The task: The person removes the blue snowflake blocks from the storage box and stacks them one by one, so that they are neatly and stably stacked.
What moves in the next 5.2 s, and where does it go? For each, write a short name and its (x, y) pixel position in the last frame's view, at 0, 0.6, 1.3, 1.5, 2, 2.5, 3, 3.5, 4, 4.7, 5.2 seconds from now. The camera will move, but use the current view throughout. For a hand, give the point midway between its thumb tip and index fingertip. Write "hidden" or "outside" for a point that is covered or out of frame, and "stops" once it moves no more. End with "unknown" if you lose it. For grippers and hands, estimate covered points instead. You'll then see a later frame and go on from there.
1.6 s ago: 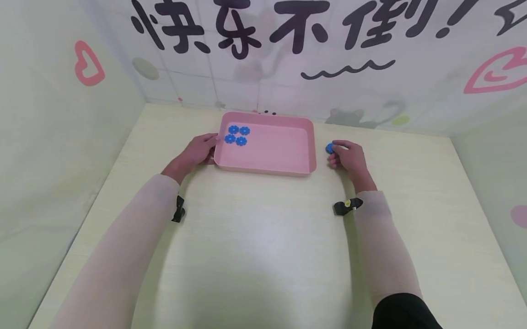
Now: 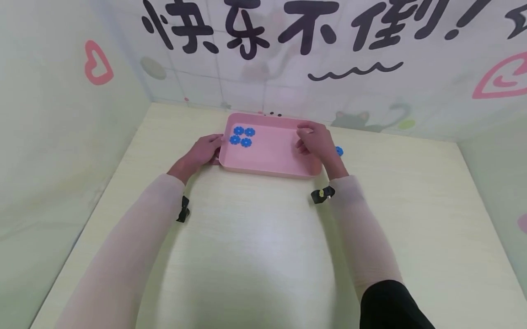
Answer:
blue snowflake block: (246, 143) (246, 143) (246, 143) (246, 143) (246, 143) (249, 145) (262, 140) (298, 137) (325, 140) (337, 148) (337, 149)
right hand: (300, 127) (269, 132) (248, 140) (247, 141) (248, 143) (250, 146) (260, 140) (299, 134) (328, 137) (343, 144) (343, 145)

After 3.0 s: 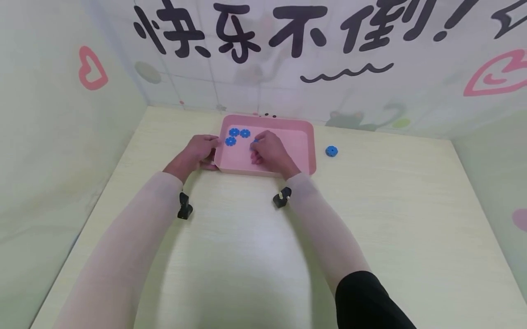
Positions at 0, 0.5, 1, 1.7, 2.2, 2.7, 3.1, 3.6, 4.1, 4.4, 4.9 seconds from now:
blue snowflake block: (256, 142) (292, 139) (318, 141) (331, 149) stops
right hand: (254, 141) (293, 136) (321, 138) (337, 144) (337, 145) (338, 133) (315, 117) (279, 119) (257, 124) (249, 127) (245, 131)

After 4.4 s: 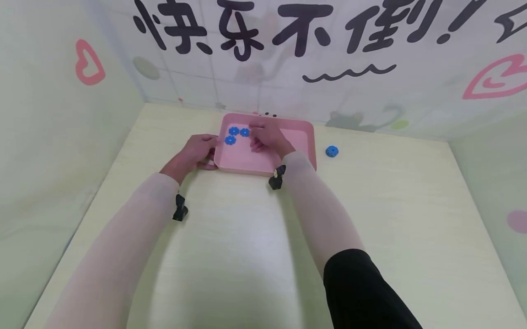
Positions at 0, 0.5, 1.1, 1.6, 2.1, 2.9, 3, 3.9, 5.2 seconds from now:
blue snowflake block: (245, 133) (244, 132) (250, 133) (261, 135) (284, 139) (333, 139) (333, 142) (331, 148) (332, 150)
right hand: (249, 126) (246, 130) (250, 137) (260, 137) (284, 137) (336, 137) (338, 139) (337, 145) (324, 123)

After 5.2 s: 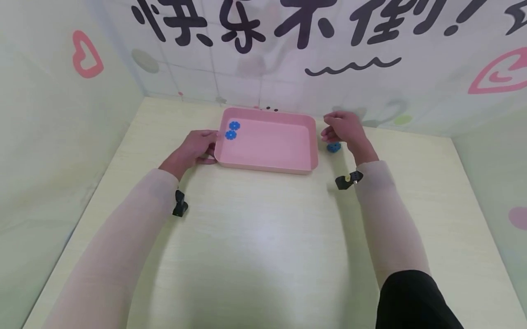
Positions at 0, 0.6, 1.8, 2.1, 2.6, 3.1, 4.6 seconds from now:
blue snowflake block: (231, 134) (231, 134) (231, 134) (230, 135) (232, 136) (237, 137) (328, 133)
right hand: (327, 118) (284, 115) (232, 131) (230, 132) (232, 136) (237, 138) (328, 130)

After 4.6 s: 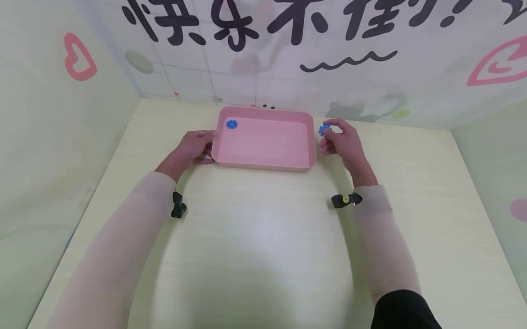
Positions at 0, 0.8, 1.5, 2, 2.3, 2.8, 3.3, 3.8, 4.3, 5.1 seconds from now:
blue snowflake block: (324, 130) (331, 140) stops
right hand: (325, 127) (337, 134) (335, 136) (334, 128) (317, 112) (275, 104) (248, 113) (233, 123) (231, 125) (231, 138)

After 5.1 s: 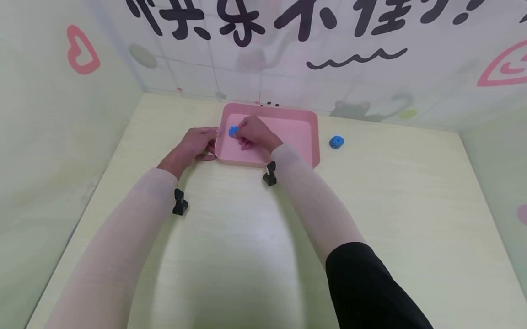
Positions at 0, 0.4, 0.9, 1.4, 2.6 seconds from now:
blue snowflake block: (233, 132) (237, 130) (259, 127) (298, 127) (338, 139)
right hand: (235, 135) (237, 131) (257, 127) (298, 125) (345, 133)

